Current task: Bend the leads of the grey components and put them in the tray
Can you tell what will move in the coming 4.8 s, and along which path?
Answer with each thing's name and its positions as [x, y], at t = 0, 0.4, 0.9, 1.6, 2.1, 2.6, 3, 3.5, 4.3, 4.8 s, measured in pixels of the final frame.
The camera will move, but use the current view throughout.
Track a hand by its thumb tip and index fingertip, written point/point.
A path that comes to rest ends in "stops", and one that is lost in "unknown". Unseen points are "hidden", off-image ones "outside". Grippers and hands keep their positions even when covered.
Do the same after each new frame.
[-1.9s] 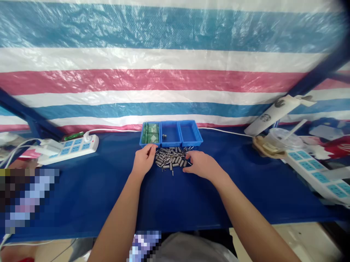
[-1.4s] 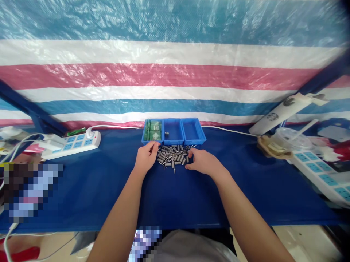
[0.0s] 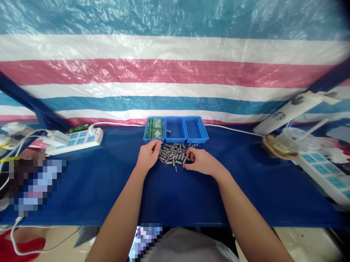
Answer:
grey capacitor with wire leads: [187, 159] [189, 155] [187, 153] [177, 149] [175, 150] stops
left hand: [160, 143]/[162, 144] [159, 142]/[162, 144] [160, 142]/[162, 144] [170, 152]/[170, 148] [172, 153]/[173, 149] [173, 153]/[173, 151] [172, 153]/[173, 148] [172, 153]/[172, 149] [172, 154]/[172, 151] [172, 153]/[175, 150]
right hand: [185, 166]/[189, 160] [188, 160]/[186, 158] [188, 156]/[186, 156] [178, 151]/[178, 148] [176, 153]/[175, 149] [174, 153]/[175, 150] [175, 151]/[175, 149] [174, 153]/[174, 149] [176, 150]/[176, 148] [173, 154]/[176, 153]

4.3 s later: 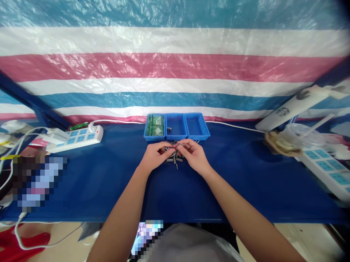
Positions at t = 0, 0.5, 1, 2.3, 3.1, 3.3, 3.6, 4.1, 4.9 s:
grey capacitor with wire leads: [176, 146] [175, 148] [175, 147] [173, 147] [172, 146] [172, 147] [173, 146] [176, 147] [178, 128]
left hand: [174, 151]/[173, 148] [173, 150]/[176, 147] [174, 150]/[172, 151] [174, 150]/[174, 145] [174, 150]/[174, 145] [173, 149]/[175, 145] [173, 148]/[172, 147] [176, 152]/[177, 145] [169, 144]/[172, 143]
right hand: [178, 147]/[177, 145] [175, 151]/[178, 150] [176, 149]/[176, 146] [176, 149]/[175, 146] [176, 148]/[174, 147] [176, 148]/[174, 146] [175, 150]/[172, 146] [176, 148]/[174, 151] [177, 131]/[174, 129]

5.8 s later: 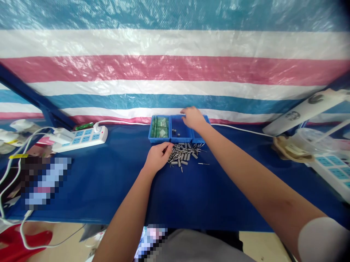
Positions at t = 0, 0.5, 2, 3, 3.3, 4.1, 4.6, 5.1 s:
grey capacitor with bent leads: [175, 131] [175, 131] [176, 138] [177, 131] [178, 138] hidden hidden hidden
right hand: [183, 117]/[181, 114] [183, 114]/[181, 113] [177, 138]/[176, 140] [177, 133]/[172, 128] [184, 137]/[178, 138] [185, 141]/[180, 140] [185, 140]/[178, 143] [184, 138]/[179, 140]

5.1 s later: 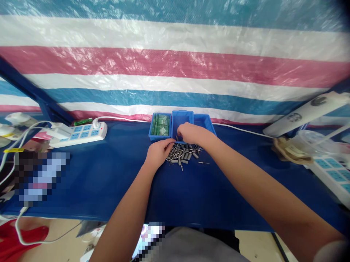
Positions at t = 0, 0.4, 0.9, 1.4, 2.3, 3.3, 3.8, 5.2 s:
left hand: [172, 144]/[175, 141] [172, 144]/[175, 141] [172, 144]/[175, 141] [172, 144]/[175, 141] [170, 141]/[172, 136] [168, 141]/[170, 137] stops
right hand: [185, 136]/[180, 138] [176, 138]/[176, 135] [179, 138]/[176, 137] [178, 134]/[178, 140] [177, 141]/[178, 143] [178, 144]/[175, 134] [181, 141]/[176, 136] [191, 165]/[186, 164]

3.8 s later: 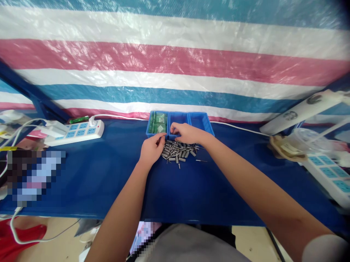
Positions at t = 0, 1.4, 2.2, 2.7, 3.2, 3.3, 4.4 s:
grey capacitor with wire leads: hidden [181, 159] [177, 144] stops
left hand: [163, 138]/[166, 135] [163, 138]/[165, 136] [173, 148]/[177, 143] [174, 147]/[176, 142] [175, 146]/[176, 141] [175, 146]/[176, 140] [175, 145]/[175, 144]
right hand: [178, 139]/[173, 134] [188, 162]/[183, 162] [178, 145]/[182, 143] [178, 143]/[177, 142] stops

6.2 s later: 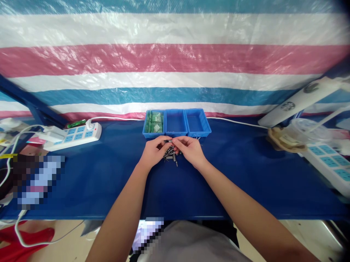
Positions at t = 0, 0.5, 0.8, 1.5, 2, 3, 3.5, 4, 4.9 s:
grey capacitor with wire leads: [170, 141] [169, 142] [171, 141] [170, 141] [170, 141] [171, 140] [176, 126] [175, 129] hidden
left hand: [170, 144]/[171, 140] [169, 142]/[169, 144] [172, 145]/[172, 140] [170, 143]/[170, 139] [170, 143]/[169, 144] [168, 141]/[170, 142] [164, 138]/[166, 140] stops
right hand: [172, 140]/[172, 142] [170, 145]/[167, 139] [173, 140]/[175, 139] [172, 142]/[172, 141] [171, 143]/[170, 140] [171, 143]/[169, 138] [175, 128]/[173, 126] [175, 129]/[174, 132] [184, 146]/[178, 141]

